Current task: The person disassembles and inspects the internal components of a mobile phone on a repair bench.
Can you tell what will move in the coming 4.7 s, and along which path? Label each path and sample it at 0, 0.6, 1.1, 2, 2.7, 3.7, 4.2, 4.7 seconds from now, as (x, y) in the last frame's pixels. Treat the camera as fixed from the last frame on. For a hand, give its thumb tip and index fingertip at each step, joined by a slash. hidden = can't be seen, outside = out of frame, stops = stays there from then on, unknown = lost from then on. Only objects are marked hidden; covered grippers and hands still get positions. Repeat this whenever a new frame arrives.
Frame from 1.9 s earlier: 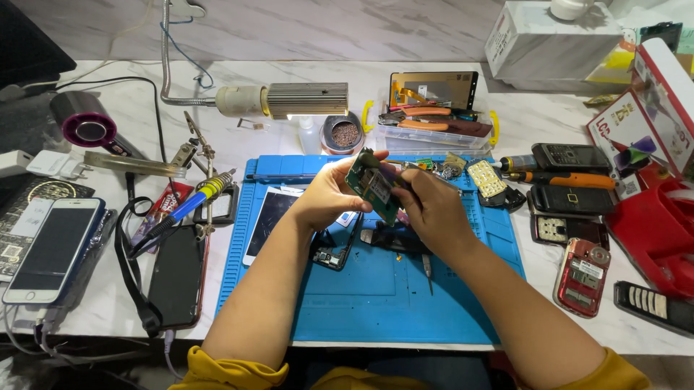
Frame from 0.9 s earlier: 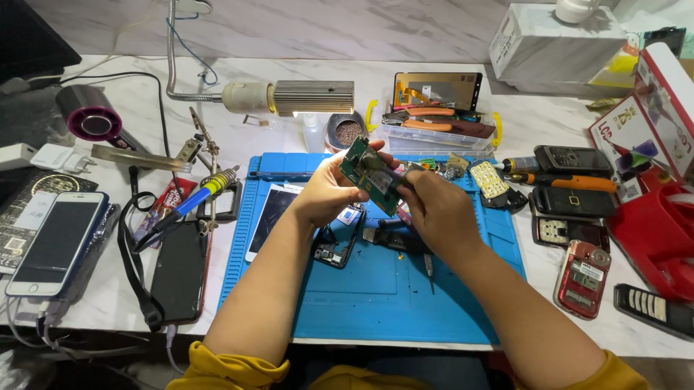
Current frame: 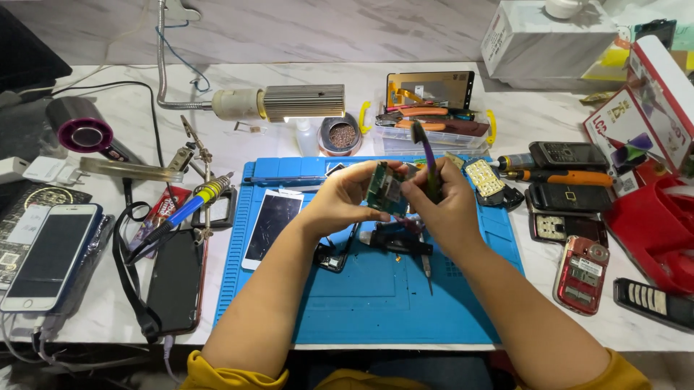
green phone circuit board: (385, 191) (395, 199) (386, 175) (352, 161) (355, 163) (334, 147) (323, 152) (338, 160)
purple and green toothbrush: (429, 163) (436, 163) (454, 157) (380, 257) (379, 258) (397, 193) (398, 198) (397, 200)
left hand: (392, 223)/(397, 164) (410, 216)/(411, 170) (393, 202)/(389, 149) (342, 156)/(362, 136) (346, 160)/(365, 139) (321, 145)/(335, 129) (296, 140)/(330, 129) (312, 144)/(347, 140)
right hand: (406, 183)/(416, 184) (400, 190)/(423, 186) (417, 177)/(440, 175) (407, 256)/(395, 256) (403, 257)/(394, 252) (400, 197)/(400, 193) (410, 209)/(402, 202) (398, 208)/(401, 208)

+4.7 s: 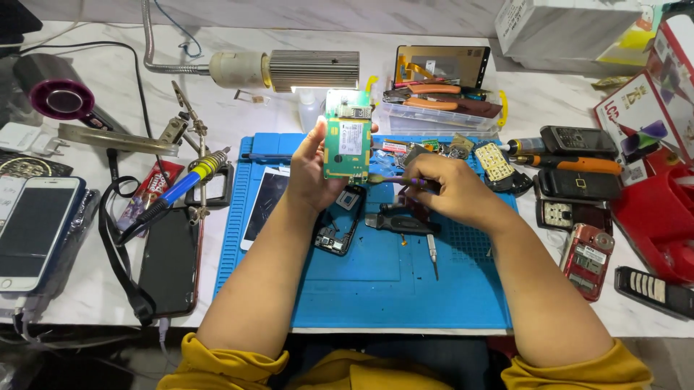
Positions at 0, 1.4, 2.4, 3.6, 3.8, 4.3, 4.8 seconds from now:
green phone circuit board: (347, 136) (311, 138) (320, 140) (382, 148) (375, 142) (382, 147) (386, 154)
purple and green toothbrush: (408, 182) (369, 192) (379, 179) (409, 153) (390, 174) (415, 150) (420, 147)
left hand: (320, 118)/(358, 115) (266, 128)/(317, 116) (274, 135)/(329, 122) (348, 139)/(393, 115) (338, 138)/(384, 112) (344, 139)/(393, 117) (359, 148)/(395, 128)
right hand: (408, 190)/(412, 190) (365, 201)/(373, 200) (381, 192)/(385, 186) (414, 157)/(406, 173) (395, 182)/(391, 198) (421, 160)/(413, 170) (425, 158)/(420, 169)

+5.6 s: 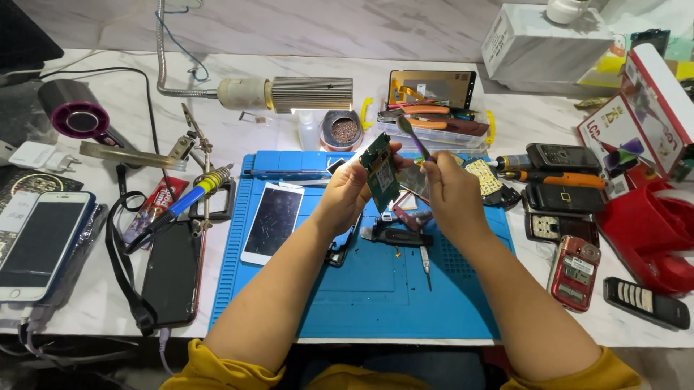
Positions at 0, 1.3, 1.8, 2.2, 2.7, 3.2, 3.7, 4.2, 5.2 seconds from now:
green phone circuit board: (381, 173) (379, 170) (369, 180) (371, 185) (367, 186) (372, 193) (371, 191) (369, 190) (373, 203)
purple and green toothbrush: (424, 153) (401, 174) (421, 167) (409, 171) (430, 156) (415, 168) (426, 159) (414, 165) (428, 164)
left hand: (357, 165)/(396, 147) (355, 160)/(393, 142) (337, 143)/(400, 161) (348, 142)/(400, 176) (349, 139)/(397, 172) (364, 149)/(403, 181) (357, 144)/(399, 178) (356, 147)/(397, 180) (368, 158)/(407, 198)
right hand: (429, 161)/(426, 174) (409, 181)/(398, 196) (435, 168)/(425, 192) (413, 171)/(428, 194) (431, 159)/(447, 180) (417, 171)/(429, 191) (429, 161)/(440, 179) (418, 169)/(432, 185) (436, 160)/(428, 190)

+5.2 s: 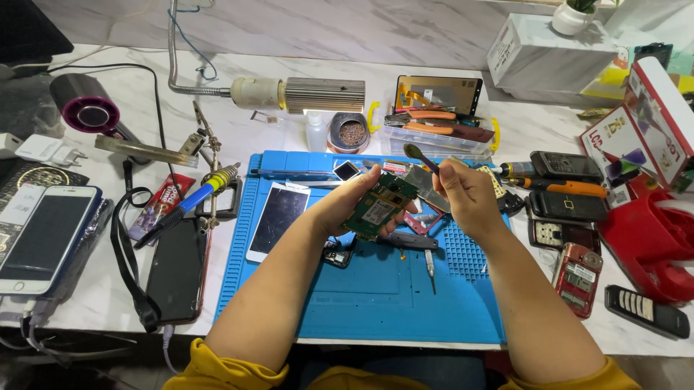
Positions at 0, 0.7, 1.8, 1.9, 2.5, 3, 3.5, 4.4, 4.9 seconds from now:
green phone circuit board: (381, 205) (375, 188) (370, 184) (366, 182) (377, 194) (379, 196) (371, 187) stops
purple and green toothbrush: (435, 168) (421, 177) (409, 181) (417, 184) (412, 184) (409, 188) (409, 187) (417, 182) (421, 179)
left hand: (379, 160)/(414, 200) (360, 140)/(405, 170) (353, 140)/(391, 167) (351, 140)/(387, 167) (370, 149)/(399, 177) (373, 152)/(400, 179) (359, 144)/(394, 173) (350, 138)/(394, 173) (358, 142)/(397, 176)
right hand: (444, 164)/(434, 194) (432, 173)/(432, 202) (417, 182)/(428, 202) (418, 181)/(431, 202) (414, 183)/(427, 204) (412, 187)/(425, 208) (415, 186)/(427, 206) (421, 180)/(432, 205) (423, 176)/(433, 195)

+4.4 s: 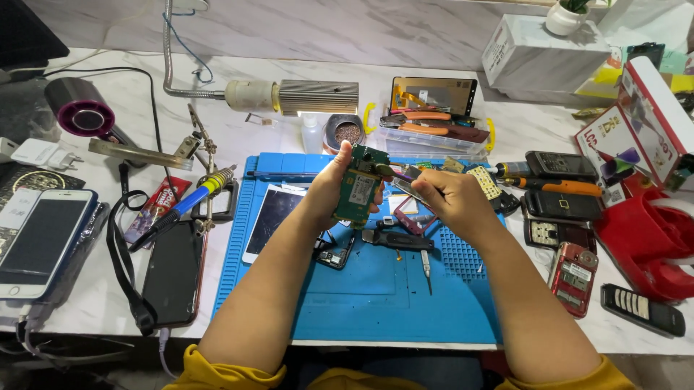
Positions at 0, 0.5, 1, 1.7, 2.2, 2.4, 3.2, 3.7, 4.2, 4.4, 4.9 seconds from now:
green phone circuit board: (361, 185) (365, 189) (365, 188) (369, 195) (374, 197) (373, 200) (367, 180) (370, 183) (388, 199) stops
purple and green toothbrush: (411, 182) (415, 179) (413, 181) (439, 156) (433, 167) (428, 165) (366, 265) stops
black-handled scraper knife: (398, 239) (398, 239) (398, 239) (398, 239) (398, 239) (398, 239) (393, 238) (420, 212) (500, 165) (506, 169) (488, 191)
left hand: (344, 139)/(389, 173) (353, 143)/(392, 176) (350, 145)/(393, 180) (357, 142)/(400, 186) (369, 153)/(402, 181) (363, 159)/(400, 184) (343, 158)/(384, 154) (352, 146)/(396, 165) (375, 171)/(412, 189) (380, 176)/(416, 201) (383, 171)/(415, 207)
right hand: (415, 180)/(428, 204) (418, 176)/(428, 194) (416, 180)/(427, 203) (449, 157)/(442, 182) (441, 163)/(435, 190) (432, 169)/(430, 183) (407, 249)/(411, 234) (423, 219)/(426, 212) (539, 143)/(507, 142) (481, 185)/(507, 159) (454, 194)/(466, 184)

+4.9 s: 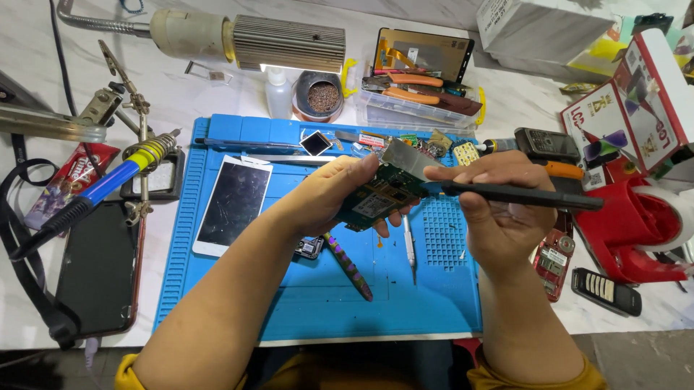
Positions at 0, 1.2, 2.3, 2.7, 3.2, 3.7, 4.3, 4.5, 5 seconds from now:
black-handled scraper knife: (514, 194) (495, 179) (505, 196) (495, 170) (501, 171) (495, 170) (483, 153) (480, 152) (517, 159)
left hand: (378, 157)/(410, 200) (367, 146)/(408, 180) (377, 164)/(404, 197) (374, 163)/(406, 198) (375, 153)/(408, 191) (379, 152)/(411, 190) (381, 158)/(406, 194) (381, 160)/(403, 196) (373, 145)/(414, 176)
right hand: (468, 194)/(483, 181) (446, 181)/(459, 178) (456, 190)/(472, 182) (451, 174)/(462, 170) (454, 169)/(467, 167) (444, 170)/(460, 167) (442, 158)/(448, 159) (444, 158)/(447, 158) (482, 151)/(488, 156)

